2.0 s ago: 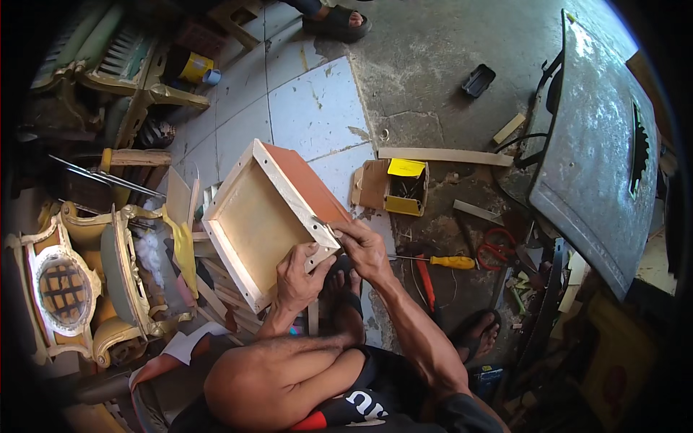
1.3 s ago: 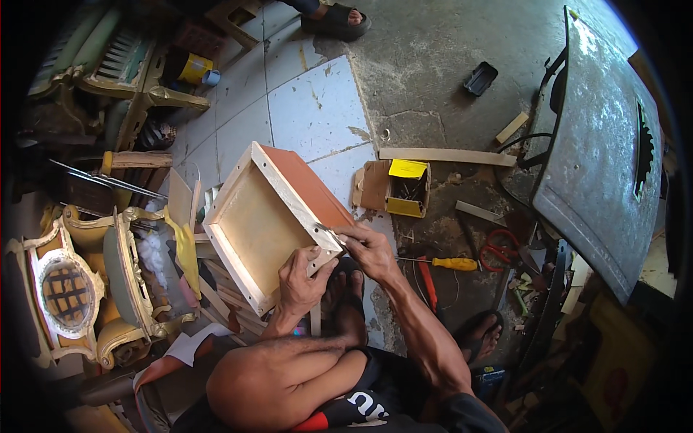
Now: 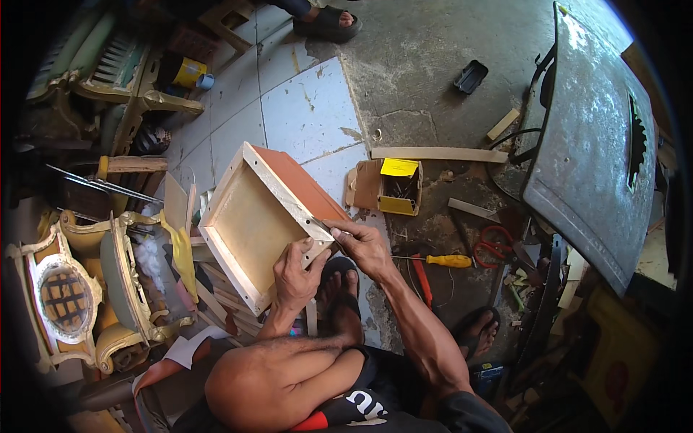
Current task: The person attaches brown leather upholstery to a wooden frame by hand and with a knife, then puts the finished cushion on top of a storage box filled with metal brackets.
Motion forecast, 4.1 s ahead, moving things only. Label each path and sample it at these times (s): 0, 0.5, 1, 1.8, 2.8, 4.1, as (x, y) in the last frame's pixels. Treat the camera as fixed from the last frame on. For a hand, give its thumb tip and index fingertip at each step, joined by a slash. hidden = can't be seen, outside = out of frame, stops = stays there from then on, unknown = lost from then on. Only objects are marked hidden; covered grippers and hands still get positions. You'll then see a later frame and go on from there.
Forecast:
small metal knife: (330, 229) (337, 225) (314, 282) (317, 227) (311, 214) (362, 252)
left hand: (325, 253)/(309, 244) (324, 253)/(309, 245) (323, 254)/(306, 242) (320, 275)/(303, 259) (327, 274)/(312, 257) (259, 170)/(248, 162)
right hand: (333, 234)/(326, 226) (342, 230)/(336, 219) (322, 282)/(311, 268) (327, 230)/(322, 222) (318, 217)/(315, 208) (338, 269)/(367, 239)

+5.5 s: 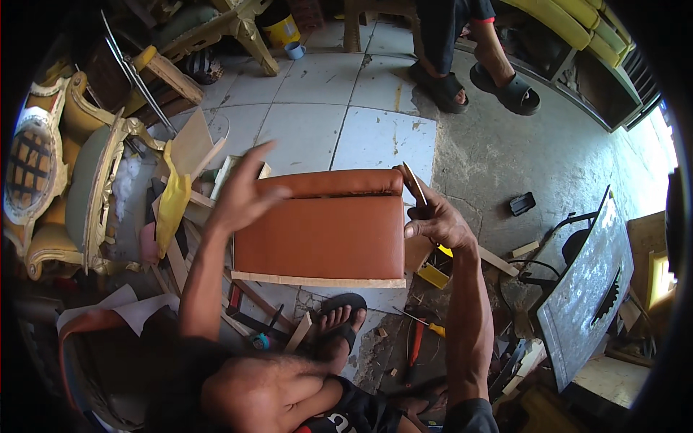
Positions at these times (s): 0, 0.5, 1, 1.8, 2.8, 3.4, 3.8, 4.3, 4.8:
small metal knife: (416, 189) (430, 232) (364, 269) (388, 252) (396, 236) (401, 233) (408, 222) (409, 216) (414, 222)
left hand: (283, 180)/(282, 149) (302, 206)/(293, 182) (308, 208)/(282, 173) (319, 223)/(291, 180) stops
right hand: (403, 236)/(400, 171) (392, 232)/(420, 216) (368, 283)/(380, 263) (386, 262)/(393, 259) (393, 249)/(403, 241) (397, 244)/(404, 239) (404, 236)/(413, 232) (405, 229)/(413, 228) (414, 234)/(419, 230)

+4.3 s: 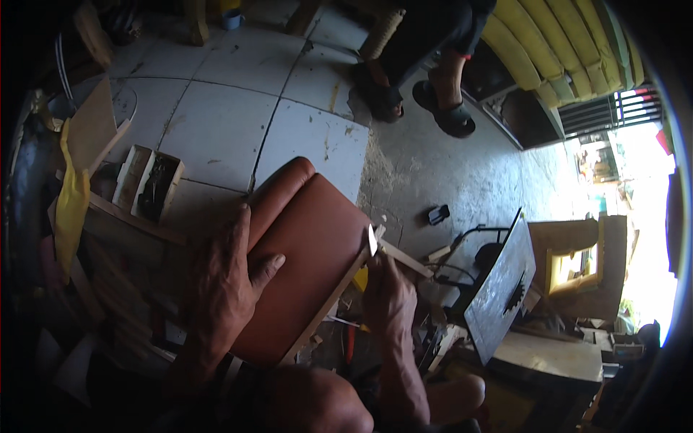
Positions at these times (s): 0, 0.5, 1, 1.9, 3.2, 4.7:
right hand: (371, 261)/(373, 256) (382, 267)/(380, 259) (386, 261)/(398, 231) (388, 245)/(394, 223) (384, 248)/(389, 227) (388, 248)/(389, 227)

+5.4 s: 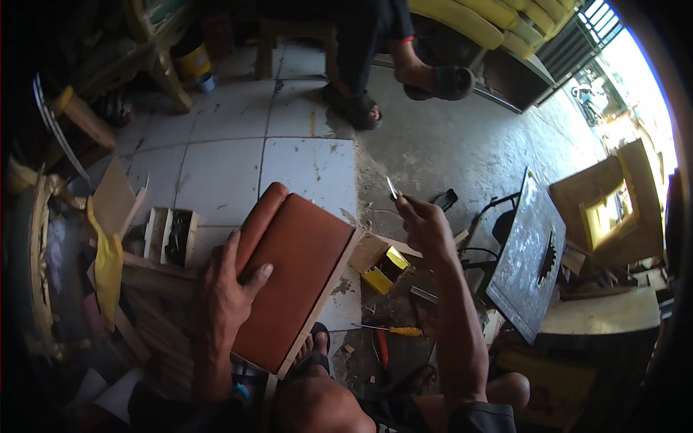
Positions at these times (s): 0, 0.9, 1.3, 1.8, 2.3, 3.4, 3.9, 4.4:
brown leather cushion on wooden frame: (288, 278) (270, 288) (263, 259) (271, 235) (271, 236) (263, 240) (268, 236) (264, 242)
small metal knife: (394, 193) (361, 298) (317, 303) (302, 304) (337, 296) (369, 268) (395, 264) (398, 270)
left hand: (274, 268)/(240, 233) (272, 268)/(236, 234) (254, 248)/(223, 205) (284, 277)/(275, 243) (280, 299)/(285, 275) (210, 217)/(186, 209) (223, 214)/(199, 207) (227, 217)/(200, 201)
right hand: (399, 207)/(400, 205) (335, 307)/(337, 292) (293, 303)/(294, 300) (285, 302)/(281, 300) (333, 303)/(335, 290) (372, 283)/(371, 270) (386, 283)/(388, 267) (400, 290)/(401, 274)

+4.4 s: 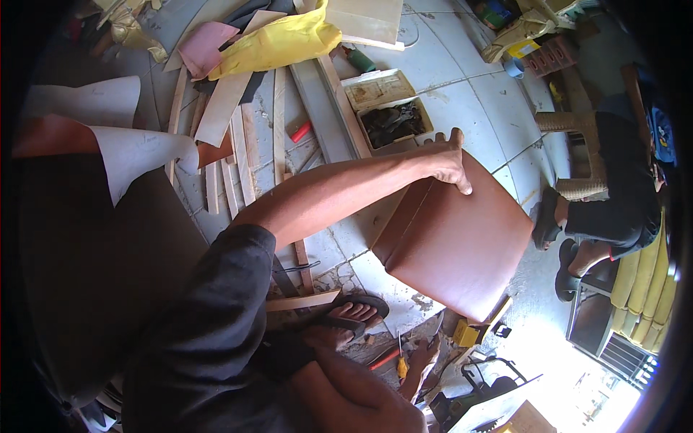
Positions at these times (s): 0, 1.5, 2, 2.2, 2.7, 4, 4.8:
brown leather cushion on wooden frame: (455, 236) (478, 267) (475, 269) (474, 270) (471, 263) (469, 279) (469, 285)
small metal knife: (439, 327) (439, 311) (445, 308) (453, 304) (454, 312) (456, 304) (460, 300)
left hand: (466, 192)/(448, 140) (450, 292)/(484, 279) (475, 293)/(504, 279) (478, 295)/(504, 280) (494, 294)/(514, 275) (474, 307)/(496, 290) (473, 306)/(494, 289)
right hand: (424, 338)/(435, 330) (429, 306)/(430, 300) (431, 306)/(434, 302) (438, 302)/(440, 298) (440, 311)/(443, 305) (431, 308)/(449, 298) (439, 302)/(451, 295)

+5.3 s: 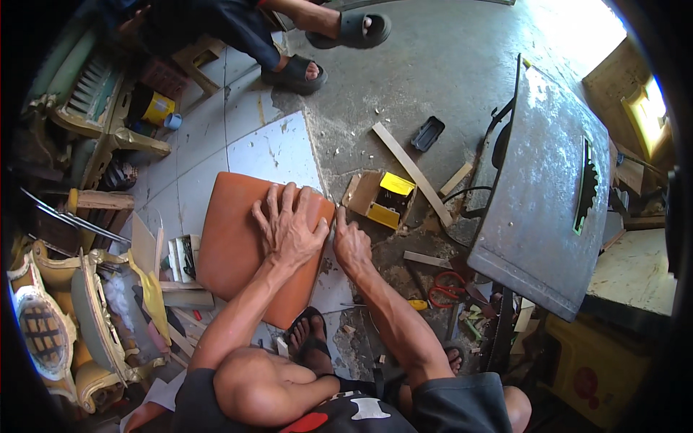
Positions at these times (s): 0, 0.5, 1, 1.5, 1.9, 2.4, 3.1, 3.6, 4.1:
small metal knife: (338, 209) (340, 207) (336, 208) (335, 208) (336, 204) (374, 253) (376, 239) (335, 257) (338, 243)
right hand: (340, 231)/(341, 211) (344, 232)/(343, 210) (342, 229)/(341, 207) (340, 229)/(340, 208) (339, 222)/(339, 203) (435, 321)/(428, 298) (373, 255)/(383, 244) (341, 238)/(353, 234) (343, 238)/(345, 238)

